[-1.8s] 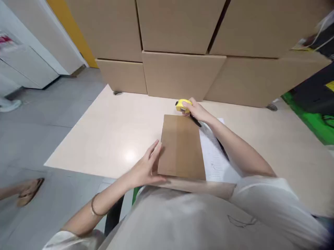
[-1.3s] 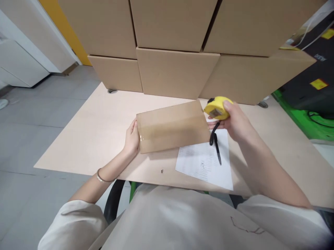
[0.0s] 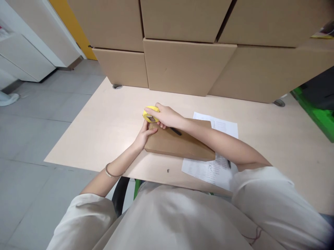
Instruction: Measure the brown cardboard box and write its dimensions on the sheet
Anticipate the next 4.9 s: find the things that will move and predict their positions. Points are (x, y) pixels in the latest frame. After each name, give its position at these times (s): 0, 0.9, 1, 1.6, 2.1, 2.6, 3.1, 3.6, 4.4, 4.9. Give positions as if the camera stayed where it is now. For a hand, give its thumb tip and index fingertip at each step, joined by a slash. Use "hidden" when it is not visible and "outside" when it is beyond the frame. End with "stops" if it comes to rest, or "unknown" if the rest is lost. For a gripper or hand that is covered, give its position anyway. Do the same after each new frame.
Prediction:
yellow tape measure: (151, 115) (223, 124) (223, 125) (180, 115) (177, 119) (186, 124) stops
black pen: (229, 162) (229, 162) (229, 162) (229, 162) (229, 162) (229, 150) (266, 159) (263, 170) stops
left hand: (158, 128)/(157, 116) (158, 127)/(150, 112) (158, 127)/(150, 112) (158, 127)/(149, 113) (158, 127)/(149, 112) (176, 158)/(195, 154) (210, 189)/(217, 173) (211, 187)/(218, 170) stops
right hand: (142, 107)/(154, 114) (224, 115)/(222, 124) (226, 115)/(221, 124) (177, 110)/(185, 115) (173, 129)/(175, 115) (225, 135)/(234, 146) (230, 156)/(239, 160) (225, 162)/(236, 170) stops

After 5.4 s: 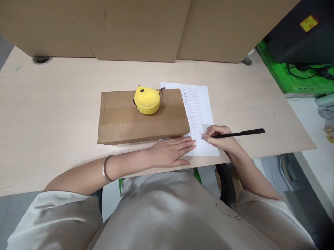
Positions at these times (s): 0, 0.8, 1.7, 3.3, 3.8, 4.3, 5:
brown cardboard box: (142, 116) (142, 116) (142, 116) (142, 102) (148, 110) (147, 115) (142, 114)
yellow tape measure: (147, 100) (147, 100) (147, 100) (160, 55) (134, 13) (119, 39) (154, 42)
black pen: (235, 134) (236, 133) (195, 118) (189, 108) stops
left hand: (189, 164)/(194, 146) (190, 164)/(195, 146) (164, 154)/(185, 147) (150, 151)/(143, 116) (132, 88)/(109, 61) (135, 87)/(123, 50) (132, 85)/(111, 53)
right hand: (200, 136)/(211, 140) (202, 136)/(213, 140) (194, 120)/(203, 132) (169, 39)/(146, 50) outside/(132, 32) (85, 0)/(125, 44) (141, 11)/(150, 50)

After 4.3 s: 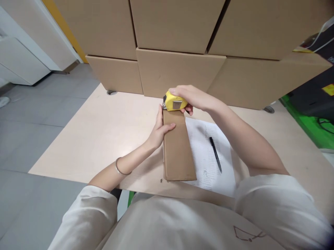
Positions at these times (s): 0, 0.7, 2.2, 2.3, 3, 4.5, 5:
brown cardboard box: (178, 144) (174, 142) (176, 155) (176, 156) (176, 153) (177, 152) (174, 138)
yellow tape measure: (175, 101) (193, 102) (163, 117) (161, 118) (208, 125) (183, 110) (219, 122)
left hand: (174, 123)/(171, 100) (173, 123)/(162, 99) (167, 132)/(160, 121) (167, 131)/(162, 120) (165, 130)/(159, 116) (154, 188)/(146, 148) unknown
right hand: (165, 87)/(175, 100) (190, 88)/(188, 102) (158, 109)/(165, 117) (155, 111)/(164, 117) (206, 116)/(208, 124) (181, 103)/(183, 113) (222, 115)/(212, 124)

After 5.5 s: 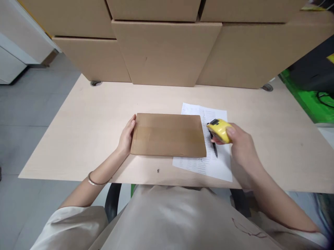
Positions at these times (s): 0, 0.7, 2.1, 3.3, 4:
yellow tape measure: (220, 131) (136, 115) (164, 112) (173, 130) (173, 130)
black pen: (214, 145) (214, 145) (214, 145) (211, 136) (246, 158)
left hand: (134, 119)/(138, 113) (144, 129)/(142, 114) stops
right hand: (223, 126)/(214, 129) (124, 109)/(141, 112) (158, 106)/(170, 116) (213, 140)/(214, 148) (213, 157)/(223, 159)

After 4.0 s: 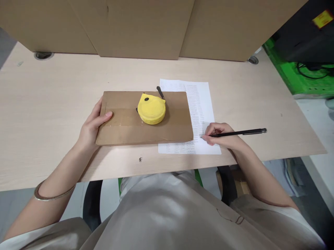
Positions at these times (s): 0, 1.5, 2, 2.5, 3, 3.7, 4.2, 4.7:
yellow tape measure: (151, 109) (151, 109) (151, 109) (151, 109) (151, 109) (151, 109) (152, 110) (211, 94)
black pen: (235, 133) (238, 133) (240, 134) (241, 133) (242, 133) (202, 114) (198, 117) (195, 120)
left hand: (114, 111)/(108, 95) (114, 111)/(109, 95) (114, 111)/(110, 95) (113, 111)/(108, 95) (113, 112)/(109, 95) (113, 111)/(110, 94) (114, 112)/(111, 95) (105, 108)/(108, 102)
right hand: (199, 138)/(210, 139) (200, 137)/(213, 140) (201, 137)/(214, 141) (202, 137)/(215, 140) (202, 137)/(216, 140) (197, 119)/(210, 131) (148, 124)/(160, 97) (205, 90)/(196, 93)

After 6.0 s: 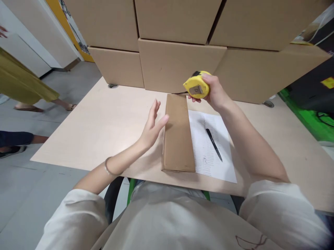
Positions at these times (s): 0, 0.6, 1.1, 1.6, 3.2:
yellow tape measure: (198, 85) (192, 67) (170, 93) (200, 92) (186, 107)
left hand: (167, 118)/(158, 99) (175, 109)/(159, 92) unknown
right hand: (197, 71)/(188, 87) (186, 61)/(193, 71) (156, 81)/(168, 91) (191, 82)/(193, 98) (181, 94)/(183, 105)

